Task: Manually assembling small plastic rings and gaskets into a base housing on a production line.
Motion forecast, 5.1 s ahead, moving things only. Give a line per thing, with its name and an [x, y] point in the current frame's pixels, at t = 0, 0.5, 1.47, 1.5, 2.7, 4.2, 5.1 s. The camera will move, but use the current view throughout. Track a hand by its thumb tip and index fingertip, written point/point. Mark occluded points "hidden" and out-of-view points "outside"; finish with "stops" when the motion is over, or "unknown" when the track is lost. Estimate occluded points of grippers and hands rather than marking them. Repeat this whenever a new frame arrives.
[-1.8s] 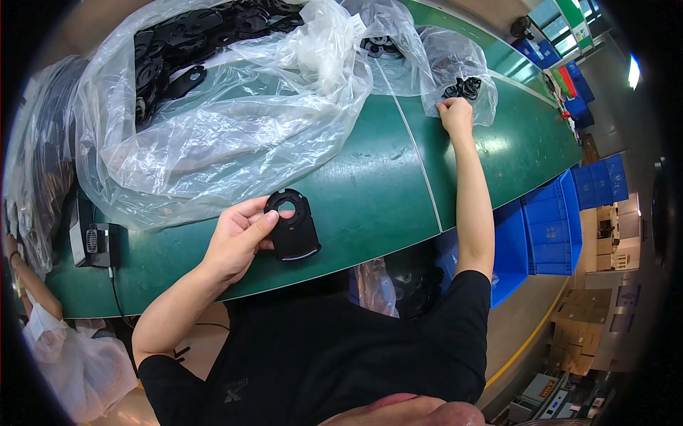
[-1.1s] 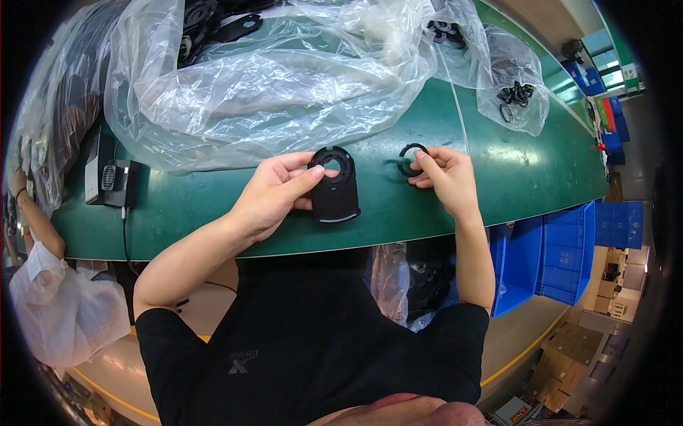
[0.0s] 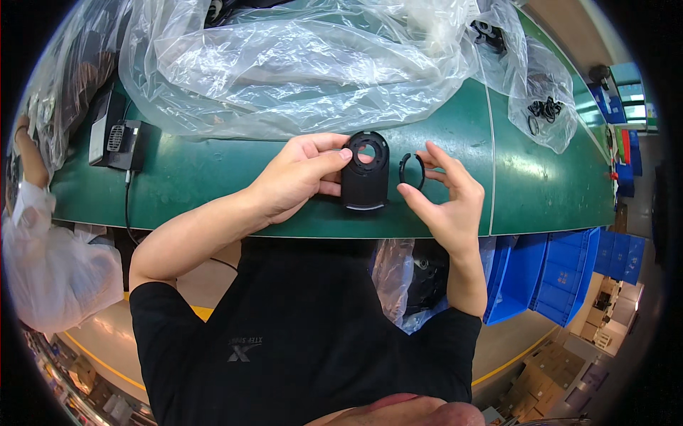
black plastic base housing: [365, 171] [371, 177] [363, 199] [363, 200] [366, 180] [361, 188] [359, 200]
thin black clip ring: [412, 173] [375, 160] [373, 172] [373, 172] [373, 162] [365, 165] [365, 172]
left hand: [352, 150]/[369, 147] [355, 159]/[376, 152] [358, 173]/[368, 180] [359, 174]/[368, 178] [362, 176]/[369, 157] [364, 181]/[375, 146] [359, 164]/[373, 154]
right hand: [405, 185]/[428, 143] [374, 179]/[396, 135] [372, 170]/[371, 154] [373, 169]/[371, 155] [381, 183]/[393, 141] [385, 174]/[391, 165] [377, 168]/[372, 162]

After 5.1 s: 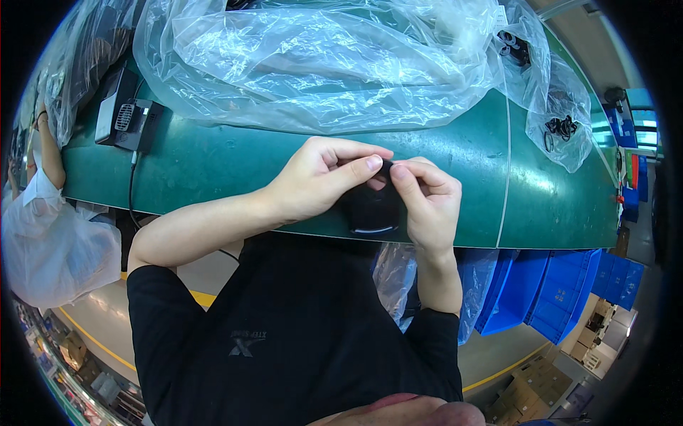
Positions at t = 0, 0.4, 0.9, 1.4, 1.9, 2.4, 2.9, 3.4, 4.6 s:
black plastic base housing: [374, 201] [389, 191] [389, 188] [383, 207] [412, 244] [424, 281] hidden hidden hidden
thin black clip ring: [382, 174] [393, 168] [394, 166] [388, 184] [419, 228] hidden hidden hidden hidden
black plastic base housing: hidden hidden hidden hidden hidden hidden hidden outside [382, 158]
left hand: [378, 165]/[391, 156] [381, 176]/[393, 170] [382, 172]/[394, 166] [382, 169]/[391, 188] [385, 188]/[399, 190] [372, 169]/[383, 176] [382, 187]/[391, 186] [386, 196]/[395, 190] [364, 130]/[370, 103]
right hand: [394, 170]/[389, 164] [398, 177]/[405, 152] [400, 176]/[403, 152] [407, 173]/[399, 162] [425, 241]/[430, 218] [433, 284]/[433, 283] [449, 284]/[444, 272] [393, 13]/[394, 5] [401, 134]/[399, 112]

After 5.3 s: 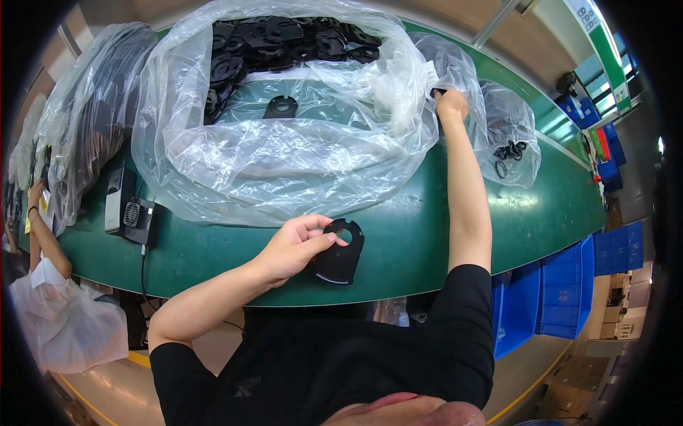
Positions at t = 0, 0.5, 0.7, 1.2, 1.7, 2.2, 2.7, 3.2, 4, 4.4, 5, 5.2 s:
black plastic base housing: [338, 252] [337, 243] [342, 241] [340, 246] [349, 245] [349, 250] [347, 252] [347, 247] [349, 252] [349, 253] [342, 265] [344, 269]
flat black round gasket: [438, 94] [443, 121] [405, 183] [346, 222] [351, 225] [345, 233] [343, 235] [344, 230] [352, 235] [355, 237] [352, 246] [354, 253]
thin black clip ring: [501, 169] [501, 169] [501, 169] [501, 169] [501, 169] [496, 165] [485, 166] [387, 241] [363, 242] [354, 239] [353, 244] [352, 249]
left hand: [336, 235]/[341, 231] [329, 226]/[336, 217] [333, 222]/[342, 214] [338, 231]/[348, 213] [342, 230]/[353, 217] [337, 232]/[346, 223] [336, 234]/[346, 226] [335, 227]/[346, 222] [341, 238]/[354, 225] [341, 242]/[356, 225] [343, 243]/[355, 235] [345, 251]/[354, 242]
right hand: [436, 92]/[443, 93] [444, 124]/[449, 118] [415, 179]/[416, 166] [350, 220]/[350, 198] [361, 224]/[358, 210] [493, 160]/[496, 158] [482, 176]/[484, 174] [404, 253]/[402, 236] [370, 255]/[375, 221] [361, 253]/[366, 222] [357, 249]/[362, 222] [358, 243]/[356, 229]

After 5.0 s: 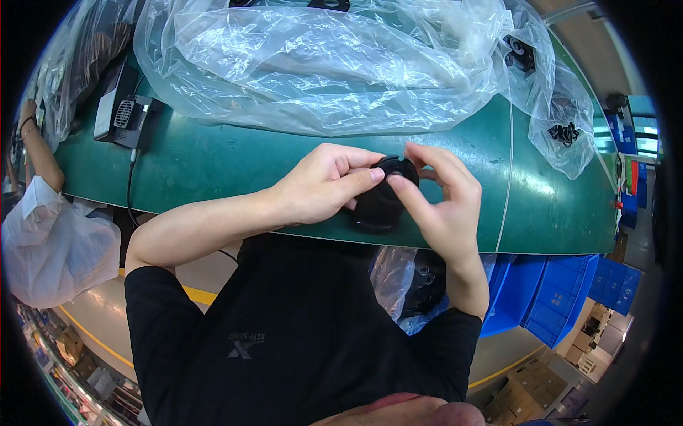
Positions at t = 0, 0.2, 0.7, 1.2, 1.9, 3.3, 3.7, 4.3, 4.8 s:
black plastic base housing: [381, 198] [381, 203] [375, 208] [378, 206] [375, 206] [386, 178] [388, 183] [386, 178] [392, 179]
flat black round gasket: [392, 177] [392, 185] [388, 191] [390, 191] [387, 189] [394, 160] [396, 171] [391, 166] [397, 173]
left hand: [382, 170]/[396, 164] [382, 181]/[392, 173] [375, 178]/[379, 186] [375, 183]/[384, 174] [373, 179]/[376, 172] [378, 178]/[388, 158] [379, 188]/[390, 163] stops
right hand: [397, 181]/[411, 150] [400, 174]/[400, 156] [391, 173]/[387, 165] [393, 174]/[388, 162] [389, 175]/[386, 164] [394, 182]/[417, 155] [398, 192]/[411, 183] [393, 188]/[420, 155] [397, 193]/[408, 183]

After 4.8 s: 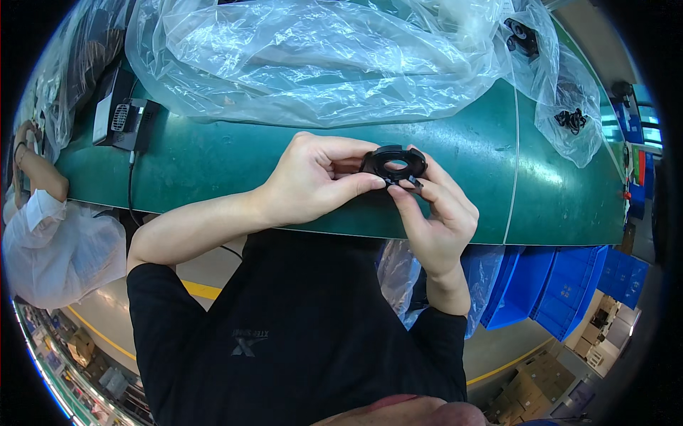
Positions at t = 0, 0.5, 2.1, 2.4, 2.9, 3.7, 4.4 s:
black plastic base housing: [392, 170] [394, 178] [377, 195] [364, 203] [369, 206] [395, 192] [388, 207]
flat black round gasket: [396, 164] [398, 173] [380, 177] hidden hidden [396, 171] [389, 188]
thin black clip ring: [397, 167] [400, 176] [385, 170] [378, 173] [385, 171] [396, 168] [390, 184]
left hand: [374, 180]/[389, 154] [375, 188]/[390, 163] [377, 186]/[394, 156] [374, 176]/[382, 167] [374, 172]/[384, 170] [386, 170]/[400, 164] [380, 169]/[393, 182]
right hand: [397, 184]/[408, 174] [398, 195]/[411, 184] [404, 181]/[411, 174] [387, 181]/[392, 169] [390, 174]/[389, 168] [410, 169]/[425, 139] [409, 171]/[401, 166]

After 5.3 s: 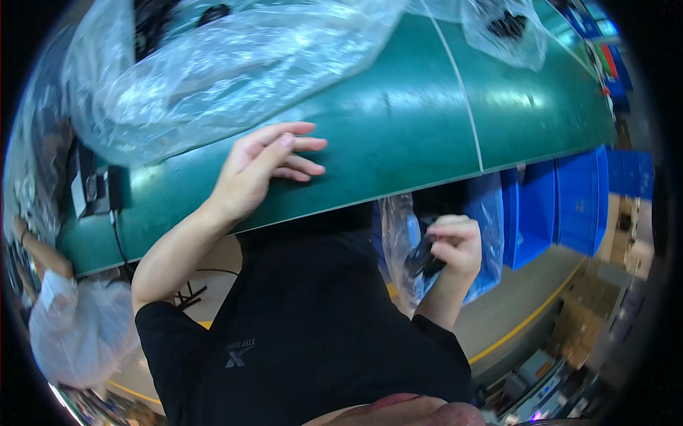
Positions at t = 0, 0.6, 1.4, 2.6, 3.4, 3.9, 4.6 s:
black plastic base housing: [425, 256] [432, 273] hidden hidden hidden hidden hidden
black plastic base housing: [213, 15] [213, 15] [213, 15] [324, 164] [315, 164] [313, 145] [326, 135]
flat black round gasket: hidden hidden hidden hidden outside outside [308, 114]
left hand: [290, 133]/[310, 126] [287, 130]/[301, 120] [310, 148]/[324, 133] [298, 138]/[300, 114] [297, 129]/[301, 125] [284, 120]/[295, 114] [292, 120]/[308, 100]
right hand: [435, 244]/[432, 225] [434, 266]/[437, 269] [365, 60]/[357, 44] [316, 118]/[315, 119] outside outside [326, 104]/[329, 101]

